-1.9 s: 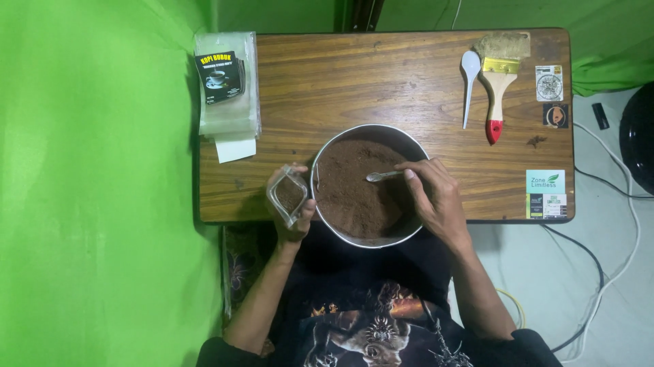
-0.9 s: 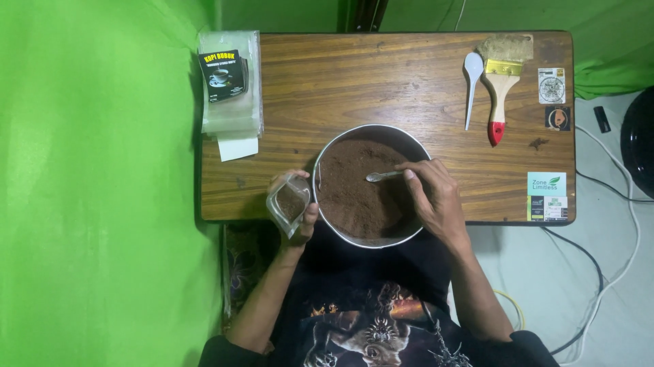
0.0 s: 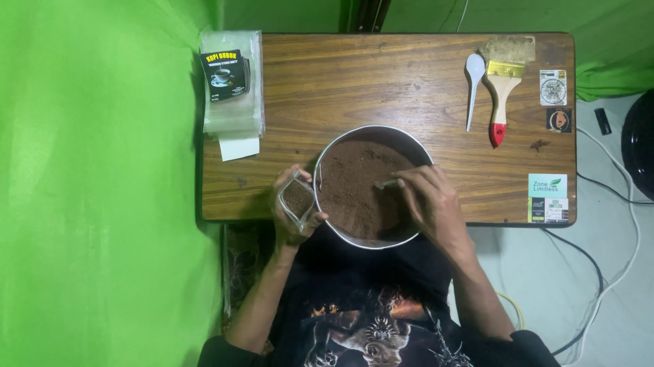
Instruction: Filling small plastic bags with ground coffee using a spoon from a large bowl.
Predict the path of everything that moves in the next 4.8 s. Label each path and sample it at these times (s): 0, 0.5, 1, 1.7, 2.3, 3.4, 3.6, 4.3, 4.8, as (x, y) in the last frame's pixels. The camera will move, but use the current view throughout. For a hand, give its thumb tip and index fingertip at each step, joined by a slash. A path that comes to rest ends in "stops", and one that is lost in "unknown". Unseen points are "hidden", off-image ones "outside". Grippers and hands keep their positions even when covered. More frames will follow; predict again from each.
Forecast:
clear plastic bag of ground coffee: (297, 200) (329, 196) (347, 193) (290, 203) (344, 198) (289, 207) (295, 205) (349, 194) (355, 192)
small clear plastic spoon: (388, 183) (404, 172) (372, 187) (396, 186) (416, 174) (384, 183) (386, 184) (414, 175) (387, 185)
left hand: (333, 212)/(299, 167) (355, 206)/(322, 166) (357, 204)/(339, 164) (319, 203)/(295, 173) (351, 203)/(334, 171) (318, 208)/(293, 180) (327, 206)/(298, 175) (354, 205)/(341, 166) (359, 206)/(345, 165)
right hand: (403, 180)/(398, 177) (432, 168)/(421, 164) (412, 184)/(403, 178) (414, 181)/(409, 179) (444, 170)/(433, 166) (401, 183)/(397, 179) (404, 181)/(400, 179) (442, 172)/(433, 169) (414, 182)/(405, 174)

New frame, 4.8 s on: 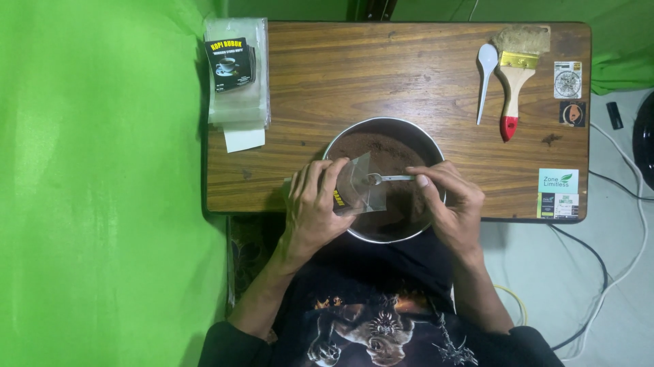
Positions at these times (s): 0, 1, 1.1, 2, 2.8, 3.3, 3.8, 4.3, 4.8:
clear plastic bag of ground coffee: (357, 186) (312, 194) (294, 201) (351, 191) (295, 193) (296, 197) (343, 192) (346, 186) (338, 189)
small clear plastic spoon: (390, 178) (401, 168) (394, 175) (416, 172) (413, 182) (407, 194) (414, 179) (408, 165) (398, 173)
left hand: (361, 200)/(347, 158) (338, 194)/(313, 165) (327, 198)/(302, 169) (354, 202)/(341, 162) (325, 191)/(300, 164) (325, 194)/(297, 167) (355, 200)/(336, 166) (349, 198)/(337, 159) (352, 197)/(332, 160)
right hand: (419, 176)/(410, 168) (423, 167)/(418, 164) (412, 172)/(409, 171) (444, 170)/(435, 165) (437, 177)/(432, 177) (418, 187)/(417, 188) (432, 169)/(425, 166) (429, 157)/(419, 154) (434, 173)/(423, 170)

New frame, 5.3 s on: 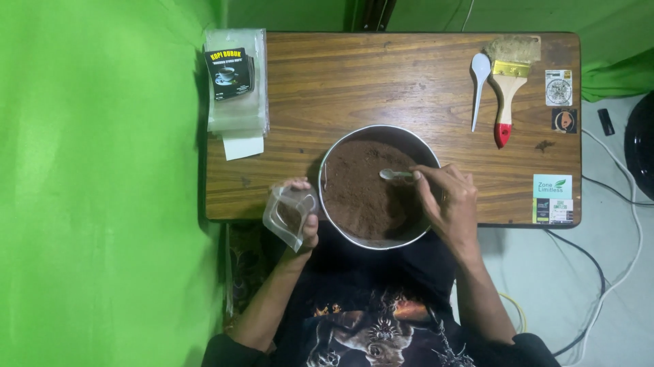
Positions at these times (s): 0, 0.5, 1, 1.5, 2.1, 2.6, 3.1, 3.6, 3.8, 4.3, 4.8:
clear plastic bag of ground coffee: (290, 215) (291, 208) (340, 196) (346, 192) (306, 201) (305, 199) (342, 195) (347, 197) (335, 195) (298, 213) (339, 201)
small clear plastic spoon: (396, 174) (391, 182) (417, 171) (401, 175) (398, 171) (388, 180) (413, 169) (378, 186) (411, 170) (397, 196) (412, 179)
left hand: (320, 212)/(296, 178) (323, 208)/(299, 177) (350, 202)/(331, 167) (351, 205)/(337, 164) (334, 198)/(309, 174) (331, 196)/(305, 171) (349, 205)/(331, 169) (352, 208)/(338, 170) (351, 203)/(329, 169) (329, 208)/(298, 176) (352, 201)/(329, 172)
right hand: (418, 173)/(413, 171) (410, 178)/(407, 176) (440, 164)/(431, 164) (428, 170)/(419, 166) (425, 171)/(419, 167) (402, 179)/(399, 179) (439, 166)/(429, 162) (413, 187)/(404, 183) (447, 171)/(435, 167) (414, 189)/(410, 187) (431, 171)/(426, 166)

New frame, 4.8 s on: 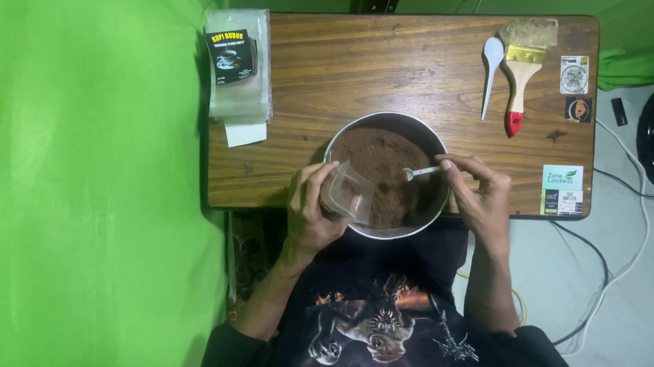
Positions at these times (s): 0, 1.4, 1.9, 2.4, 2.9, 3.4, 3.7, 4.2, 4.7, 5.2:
clear plastic bag of ground coffee: (345, 193) (291, 189) (297, 184) (291, 191) (343, 230) (419, 233) (463, 218) (498, 208) (500, 185) (488, 175)
left hand: (359, 193)/(336, 162) (321, 186)/(292, 160) (327, 181)/(295, 157) (319, 197)/(293, 164) (366, 258)/(357, 193) (429, 270)/(449, 201) (454, 242)/(463, 198) (476, 227)/(495, 187) (480, 201)/(501, 159) (467, 187)/(484, 154)
right hand: (442, 164)/(437, 158) (451, 176)/(444, 164) (440, 178)/(433, 171) (440, 170)/(446, 159) (443, 192)/(435, 187) (428, 244)/(424, 212) (455, 236)/(466, 202) (485, 225)/(504, 190) (494, 204)/(510, 168) (484, 189)/(493, 161)

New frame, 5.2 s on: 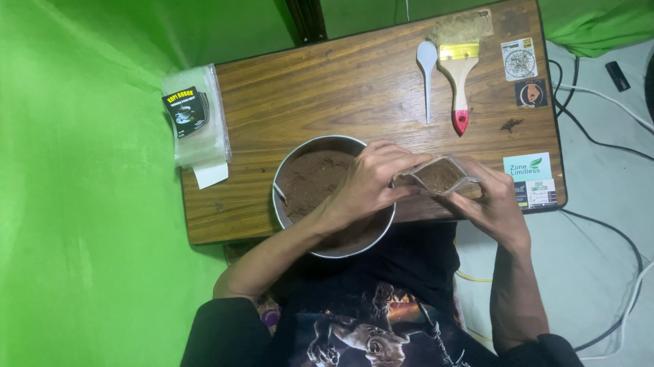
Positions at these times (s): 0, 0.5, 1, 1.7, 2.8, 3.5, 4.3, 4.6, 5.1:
left hand: (421, 191)/(428, 156) (417, 185)/(425, 155) (413, 181)/(422, 158) (403, 174)/(410, 166) (402, 171)/(409, 163) (395, 170)/(402, 163) (401, 177)/(410, 164) (399, 173)/(407, 162) (406, 182)/(414, 163)
right hand: (441, 190)/(443, 161) (443, 187)/(445, 157) (441, 187)/(441, 156) (444, 184)/(442, 152) stops

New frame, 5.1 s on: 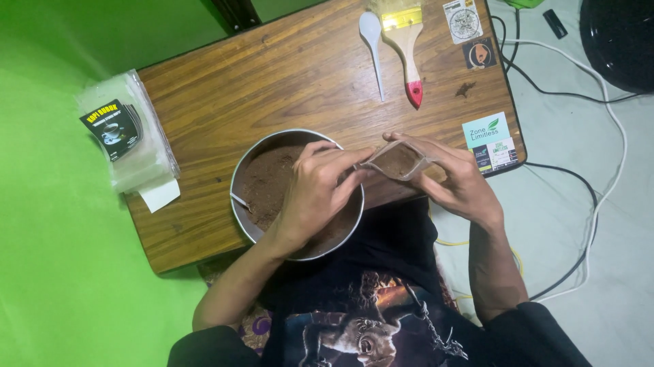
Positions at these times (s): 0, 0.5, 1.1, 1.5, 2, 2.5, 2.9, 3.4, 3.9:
clear plastic bag of ground coffee: (396, 161) (397, 159) (397, 159) (397, 150) (410, 153) (408, 149) (406, 153) (401, 154) (396, 154)
left hand: (366, 173)/(370, 151) (376, 168)/(382, 143) (380, 177)/(388, 141) (378, 171)/(385, 137) (386, 170)/(389, 139) (382, 158)/(393, 136) (391, 161)/(401, 132) (384, 156)/(396, 140) (380, 148)/(391, 137)
right hand: (401, 173)/(393, 135) (396, 172)/(394, 136) (402, 175)/(402, 143) (399, 177)/(403, 125) (409, 168)/(411, 135) (404, 168)/(408, 124) (407, 164)/(410, 128) (418, 151)/(413, 140) (418, 144)/(413, 139)

